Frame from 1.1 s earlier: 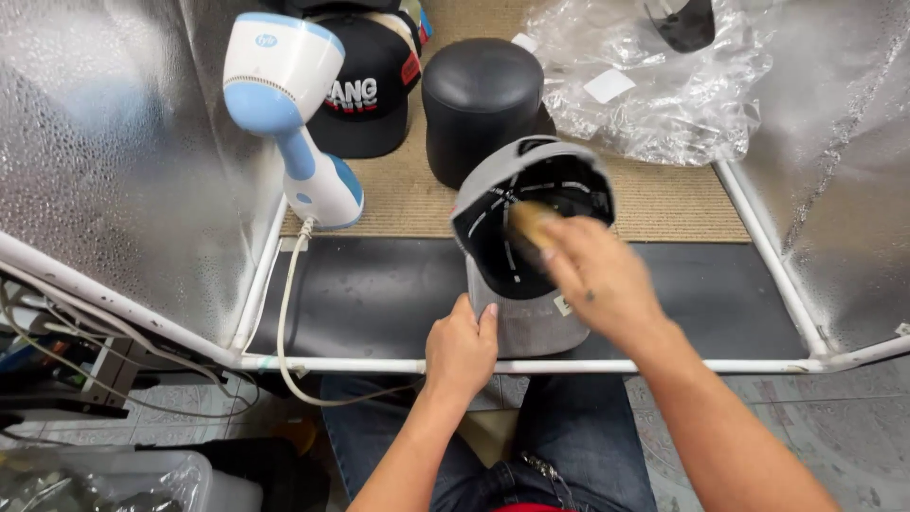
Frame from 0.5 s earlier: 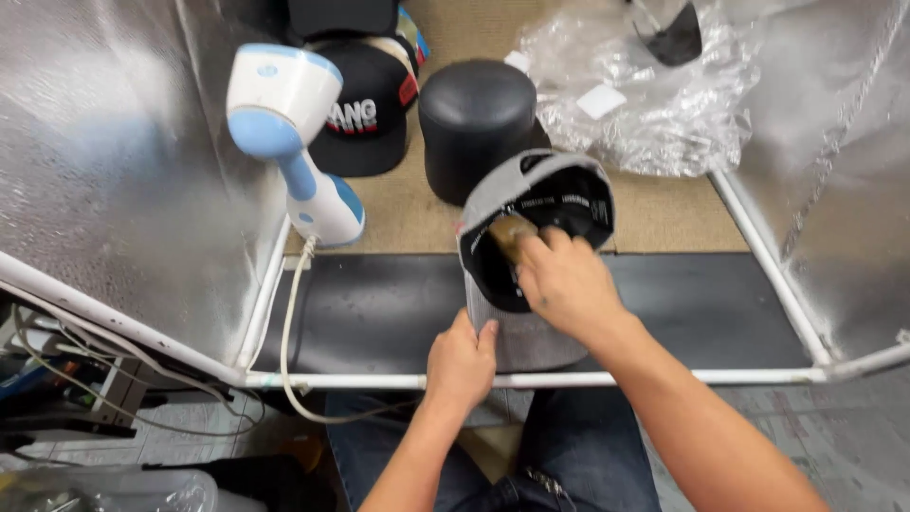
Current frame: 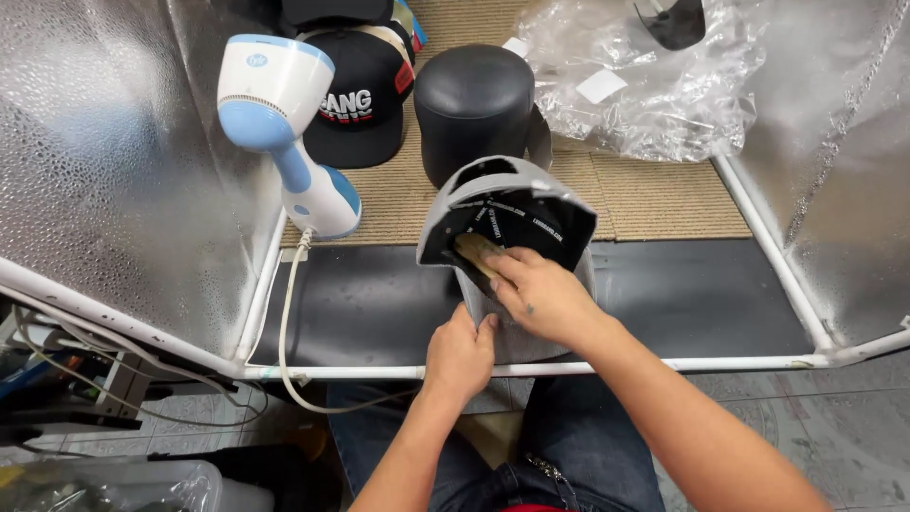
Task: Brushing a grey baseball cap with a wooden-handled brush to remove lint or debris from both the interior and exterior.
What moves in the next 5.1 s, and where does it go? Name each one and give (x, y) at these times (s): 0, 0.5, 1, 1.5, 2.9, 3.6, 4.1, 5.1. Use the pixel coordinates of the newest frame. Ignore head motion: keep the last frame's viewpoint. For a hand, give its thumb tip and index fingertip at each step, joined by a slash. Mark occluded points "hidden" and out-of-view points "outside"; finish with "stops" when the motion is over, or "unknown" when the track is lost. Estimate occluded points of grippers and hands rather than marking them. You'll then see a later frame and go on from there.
grey baseball cap: (509, 253) (517, 249) (537, 249) (532, 247) (532, 255) (502, 263) (492, 269) (491, 286)
wooden-handled brush: (486, 260) (510, 233) (539, 242) (542, 253) (504, 263) (546, 246) (537, 222) (572, 264)
left hand: (487, 316)/(480, 320) (487, 312)/(477, 315) (495, 314)/(479, 307) (493, 312)/(479, 310) (463, 287)/(454, 285) (440, 300)/(434, 284) (432, 310)/(432, 302) (417, 333)/(412, 339)
right hand: (497, 282)/(485, 261) (532, 264)/(522, 251) (537, 270)/(539, 257) (540, 278)/(544, 263) (516, 300)/(502, 272) (550, 249)/(553, 228) (543, 260)/(541, 233) (576, 296)/(571, 272)

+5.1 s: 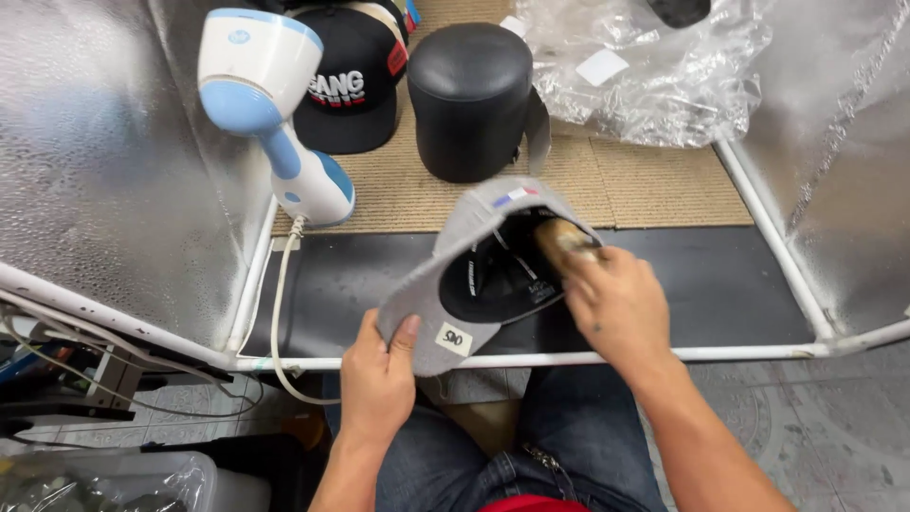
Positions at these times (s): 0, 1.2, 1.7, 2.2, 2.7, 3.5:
grey baseball cap: (486, 273) (479, 263) (468, 266) (479, 264) (464, 270) (465, 247)
wooden-handled brush: (569, 249) (491, 276) (527, 232) (498, 250) (516, 274) (492, 269)
left hand: (411, 322)/(406, 328) (410, 303)/(412, 311) (405, 301)/(397, 285) (417, 304)/(413, 319) (393, 281)/(388, 289) (448, 301)/(425, 274)
right hand: (573, 282)/(568, 257) (502, 314)/(501, 294) (536, 257)/(544, 247) (511, 286)/(509, 256) (529, 309)/(532, 287) (506, 287)/(505, 264)

